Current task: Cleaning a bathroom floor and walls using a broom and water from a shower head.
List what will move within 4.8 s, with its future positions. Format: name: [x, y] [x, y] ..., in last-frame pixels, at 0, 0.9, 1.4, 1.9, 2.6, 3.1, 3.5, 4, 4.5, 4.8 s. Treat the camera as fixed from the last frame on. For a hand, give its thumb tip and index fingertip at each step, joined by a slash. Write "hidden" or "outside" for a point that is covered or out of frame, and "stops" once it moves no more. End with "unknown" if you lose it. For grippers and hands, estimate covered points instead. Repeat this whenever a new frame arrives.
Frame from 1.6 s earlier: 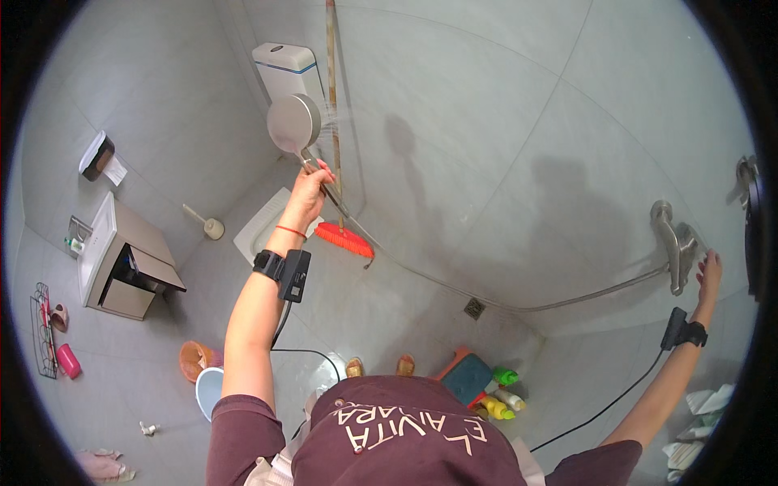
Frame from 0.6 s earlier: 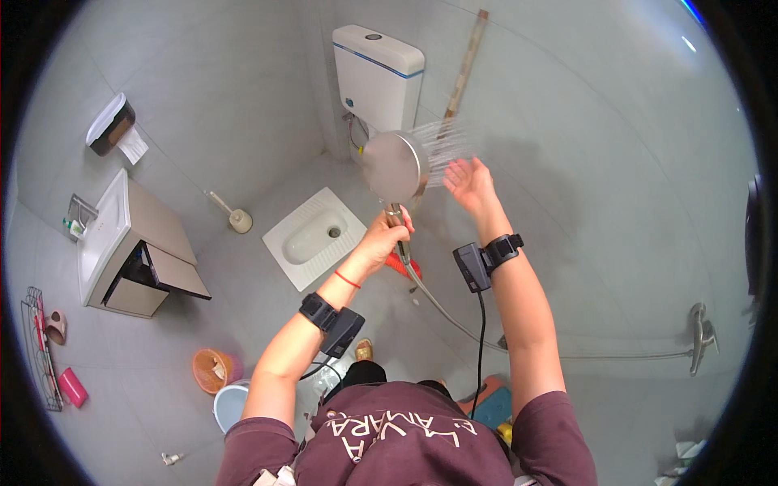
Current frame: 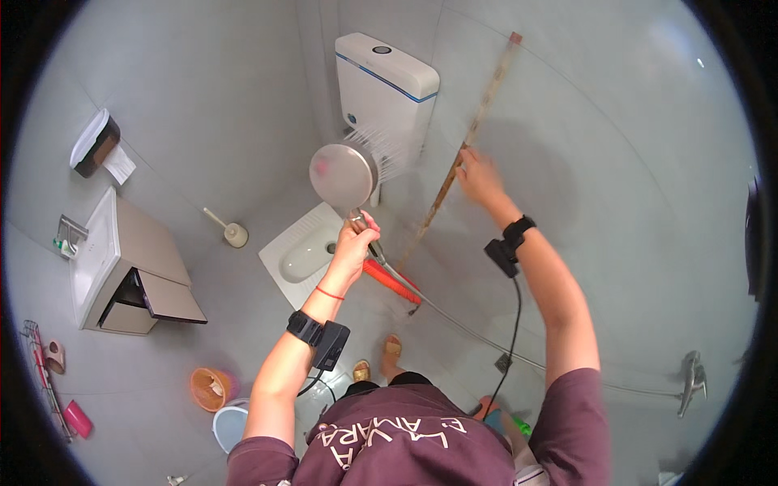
silver handheld shower head: [344, 179] [342, 200] [346, 197] [348, 180] [366, 197] [388, 183] [399, 153] [411, 172] [467, 192] [485, 209]
red broom with wooden handle: [438, 202] [485, 328] [488, 295] [451, 246] [488, 336] [501, 356] [461, 309] [435, 285] [524, 380] [552, 433]
left hand: [375, 230]/[371, 217] [361, 250]/[359, 237] [366, 249]/[367, 235] [381, 239]/[377, 225] [383, 256]/[383, 242] [400, 249]/[402, 233] [405, 223]/[406, 211] [409, 241]/[413, 228] [451, 258]/[459, 246] [457, 274]/[466, 265]
right hand: [458, 167]/[463, 153] [519, 373]/[523, 374] [481, 454]/[486, 457] [438, 373]/[442, 374] [438, 447]/[438, 455] [441, 472]/[439, 478] [437, 414]/[436, 421] [418, 386]/[418, 394] outside outside

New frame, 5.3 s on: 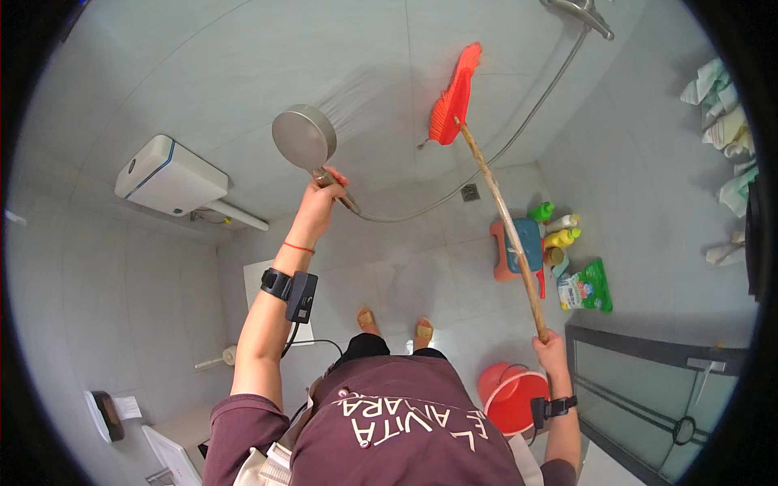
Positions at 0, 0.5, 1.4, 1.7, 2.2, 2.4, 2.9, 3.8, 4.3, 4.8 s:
silver handheld shower head: [305, 139] [329, 37] [388, 55] [380, 53] [370, 62] [397, 59] [422, 27] [453, 77] [456, 109] [433, 115]
red broom with wooden handle: [502, 207] [490, 187] [506, 207] [504, 201] [498, 196] [507, 218] [542, 235] [571, 199] [560, 187] [543, 219]
left hand: [341, 187]/[339, 175] [354, 101]/[354, 91] [399, 123]/[400, 113] [391, 117]/[392, 105] [390, 122]/[391, 112] [402, 122]/[404, 113] [442, 106]/[441, 94] [454, 133]/[457, 121] [450, 160]/[454, 147] [442, 167]/[442, 157]
right hand: [534, 337]/[536, 338] [512, 367]/[515, 374] [504, 344]/[508, 352] [503, 358]/[507, 365] [480, 353]/[481, 362] [476, 349]/[477, 359] [493, 339]/[491, 348] [518, 307]/[517, 315] [511, 298]/[509, 305] [527, 273]/[526, 283]

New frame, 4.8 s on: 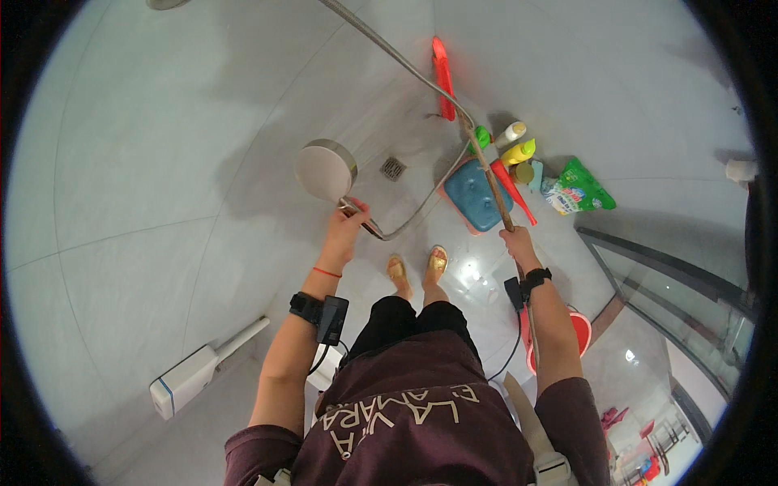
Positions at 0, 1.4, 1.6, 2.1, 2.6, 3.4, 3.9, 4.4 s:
silver handheld shower head: [328, 173] [307, 185] [306, 204] [319, 229] [306, 243] [311, 209] [350, 272] [355, 341]
red broom with wooden handle: [487, 173] [502, 111] [484, 103] [456, 175] [421, 194] [484, 78] [487, 126] [407, 199]
left hand: [366, 213]/[361, 203] [362, 202]/[357, 200] [358, 215]/[353, 213] [361, 239]/[356, 239] [352, 245]/[346, 244] [360, 206]/[358, 208] [388, 260]/[388, 261] [376, 312]/[376, 315]
right hand: [501, 230]/[506, 238] [544, 126]/[548, 123] [516, 114]/[521, 110] [480, 178]/[488, 175] [440, 192]/[444, 185] [532, 73]/[547, 74] [526, 108]/[536, 102] [440, 177]/[438, 169]

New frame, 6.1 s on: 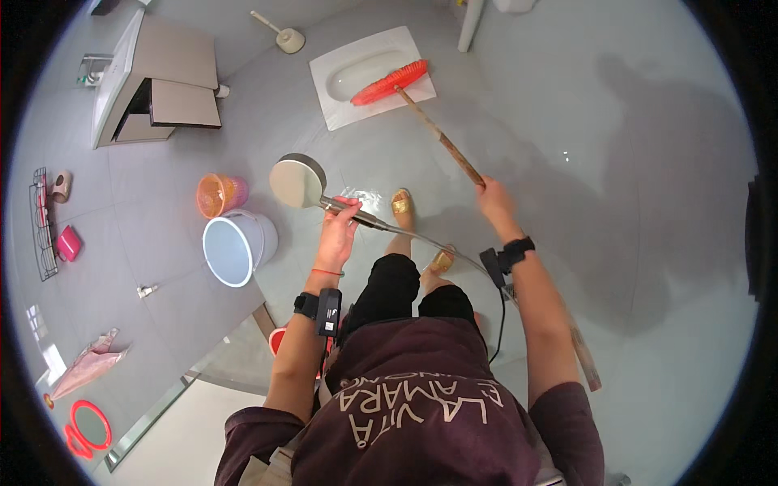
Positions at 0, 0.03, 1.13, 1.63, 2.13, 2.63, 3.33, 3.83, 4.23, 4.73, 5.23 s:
silver handheld shower head: [300, 182] [298, 183] [340, 153] [320, 175] [350, 166] [364, 146] outside outside hidden outside [239, 62]
red broom with wooden handle: [459, 158] [460, 158] [511, 228] [508, 211] [513, 177] [530, 180] stops
left hand: [355, 206]/[345, 200] [354, 206]/[344, 200] [384, 207]/[380, 191] [365, 213]/[358, 200] [387, 208]/[380, 198] [403, 199]/[398, 185] [357, 230]/[349, 206] [326, 295]/[321, 289] [308, 278]/[304, 274] [280, 156]/[294, 158] [240, 87]/[244, 82]
right hand: [479, 186]/[482, 184] [483, 190]/[486, 187] [534, 276]/[542, 264] [539, 232]/[539, 217] [547, 183]/[541, 172] [483, 218]/[482, 184] [511, 44]/[521, 45] [490, 27]/[498, 24] [516, 12]/[523, 2] [384, 76]/[397, 73] [261, 123]/[264, 117]

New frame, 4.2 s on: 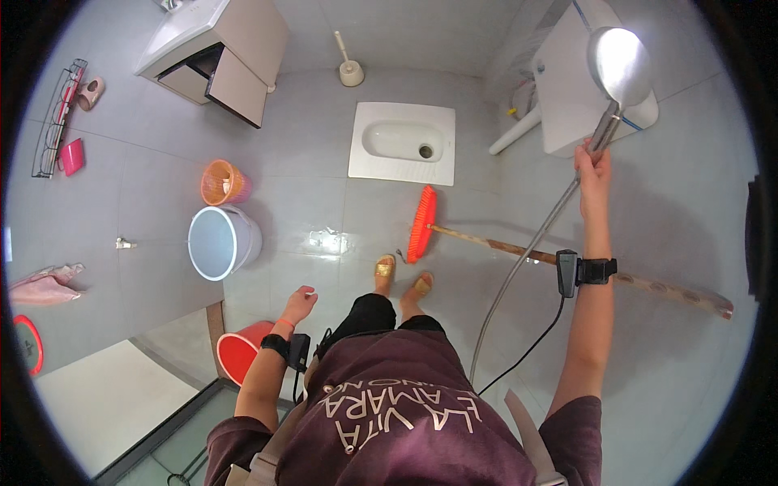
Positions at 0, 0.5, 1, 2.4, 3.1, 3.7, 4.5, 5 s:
silver handheld shower head: [619, 70] [497, 66] [357, 77] [342, 239] [335, 250] [334, 240] [325, 237] [333, 236]
red broom with wooden handle: [531, 254] [531, 254] [531, 254] [531, 254] [487, 241] [508, 229] [529, 288] [546, 303]
left hand: [315, 293]/[310, 288] [343, 174]/[348, 180] [320, 94]/[324, 92] [375, 249]/[374, 254] [363, 260]/[363, 267] [360, 255]/[362, 260] [354, 250]/[355, 258] [360, 251]/[362, 255]
right hand: [578, 147]/[582, 140] [484, 154]/[493, 156] [363, 140]/[366, 136] [438, 245]/[445, 232] [490, 244]/[500, 242] [515, 230]/[523, 226] [525, 284]/[529, 280] [548, 296]/[552, 293]

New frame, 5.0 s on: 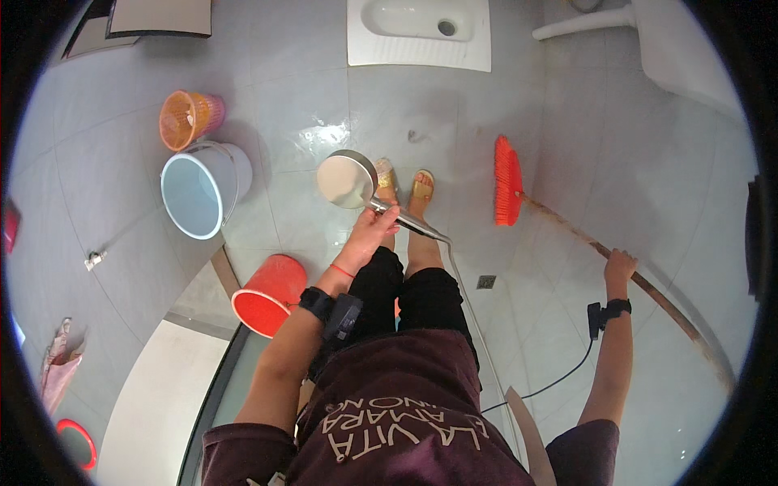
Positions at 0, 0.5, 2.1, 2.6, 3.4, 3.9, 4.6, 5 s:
silver handheld shower head: [349, 181] [354, 176] [483, 158] [400, 111] [404, 112] [406, 93] [440, 154] [419, 95]
red broom with wooden handle: [596, 245] [594, 262] stops
small dark clump of hair: [413, 136] [413, 136] hidden [176, 123] hidden hidden hidden hidden
left hand: [394, 205]/[395, 202] [404, 188]/[409, 187] [306, 136]/[303, 139] [177, 118]/[170, 129] [376, 64]/[390, 65] [425, 145]/[430, 133] [461, 202]/[458, 191] [450, 148]/[439, 142]
right hand: [610, 259]/[614, 256] [509, 183]/[510, 171] [476, 198]/[480, 195] [397, 167]/[407, 172] [408, 169]/[420, 156] [438, 168]/[445, 146] [498, 103]/[478, 101] [467, 148]/[464, 131]

